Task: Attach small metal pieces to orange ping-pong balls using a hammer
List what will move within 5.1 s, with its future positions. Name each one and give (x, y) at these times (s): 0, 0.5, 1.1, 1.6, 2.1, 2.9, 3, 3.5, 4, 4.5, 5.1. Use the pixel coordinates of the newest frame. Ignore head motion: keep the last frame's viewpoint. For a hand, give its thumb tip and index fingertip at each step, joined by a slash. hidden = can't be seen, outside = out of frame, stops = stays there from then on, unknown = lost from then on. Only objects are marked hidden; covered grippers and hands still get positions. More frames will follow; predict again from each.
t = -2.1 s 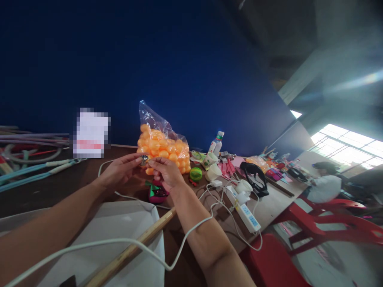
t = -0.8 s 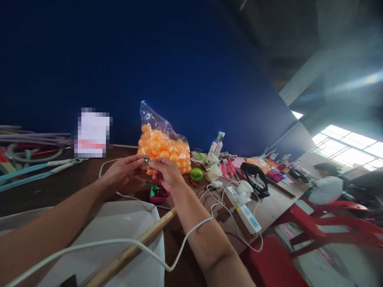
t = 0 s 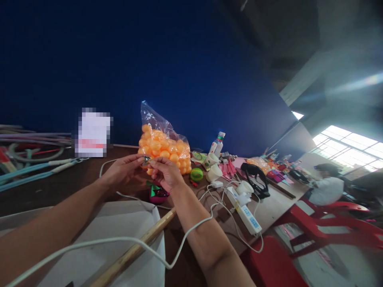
small ball with shiny metal cap: (146, 160) (146, 160) (147, 161) (147, 163) (141, 158) (133, 153) (133, 153) stops
wooden-handled hammer: (133, 251) (133, 251) (133, 251) (133, 251) (140, 250) (147, 164) (154, 161) stops
right hand: (150, 162)/(153, 163) (150, 162)/(152, 163) (149, 163)/(153, 164) (148, 163)/(153, 164) (131, 234)/(133, 220) (151, 170)/(150, 177) (157, 165)/(156, 171) (157, 164)/(156, 166) stops

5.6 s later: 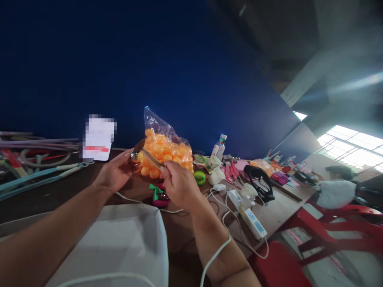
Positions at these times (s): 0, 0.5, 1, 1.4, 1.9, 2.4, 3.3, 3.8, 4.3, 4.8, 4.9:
wooden-handled hammer: (159, 166) (157, 167) (155, 167) (150, 170) (131, 245) (142, 253) stops
left hand: (130, 154)/(136, 150) (130, 154)/(137, 149) (131, 154)/(137, 149) (130, 154)/(136, 150) (131, 154)/(136, 151) (133, 156)/(139, 152) (135, 157)/(140, 153) (135, 157)/(141, 153) (132, 156)/(139, 152) (135, 157)/(144, 152) (135, 158)/(144, 152)
right hand: (163, 170)/(161, 172) (161, 170)/(159, 172) (161, 171)/(159, 174) (158, 177)/(156, 179) (136, 251)/(131, 246) (164, 187)/(163, 191) (162, 194)/(161, 193) (163, 194)/(161, 194) (158, 177)/(156, 179) (150, 172)/(150, 168) (150, 172)/(150, 169)

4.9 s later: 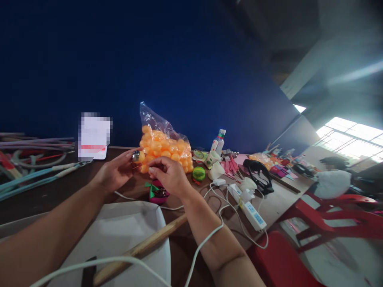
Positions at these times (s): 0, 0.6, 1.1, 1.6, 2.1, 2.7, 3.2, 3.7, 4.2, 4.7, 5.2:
small ball with shiny metal cap: (136, 156) (140, 159) (142, 160) (143, 161) (143, 160) (144, 160) stops
left hand: (132, 155)/(141, 149) (136, 159)/(144, 151) (137, 161)/(146, 153) (142, 164)/(149, 153) (142, 163)/(149, 157) (143, 163)/(149, 157) (143, 164)/(148, 157) (144, 163)/(147, 161) stops

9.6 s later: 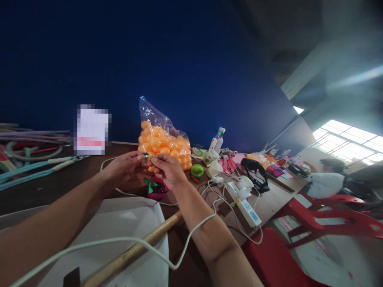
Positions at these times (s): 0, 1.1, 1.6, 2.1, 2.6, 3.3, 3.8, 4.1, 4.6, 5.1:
small ball with shiny metal cap: (146, 157) (147, 158) (147, 159) (146, 157) (144, 157) (146, 158) (146, 159) (143, 154) (132, 148) (131, 147)
wooden-handled hammer: (135, 251) (135, 251) (135, 251) (135, 251) (135, 251) (135, 251) (135, 251) (135, 251) (152, 232) (136, 205)
left hand: (144, 158)/(147, 158) (145, 159)/(147, 160) (146, 161)/(147, 161) (145, 157)/(148, 161) (142, 155)/(145, 160) (144, 158)/(145, 161) (145, 160)/(145, 161) (141, 154)/(143, 157) (131, 147)/(129, 148) (125, 146)/(128, 145)
right hand: (151, 159)/(151, 161) (149, 159)/(153, 159) (149, 161)/(153, 158) (150, 158)/(154, 157) (149, 161)/(152, 158) (150, 157)/(152, 162) (149, 158)/(154, 161) (147, 158)/(151, 163) (131, 271)/(133, 250) (132, 214)/(134, 211)

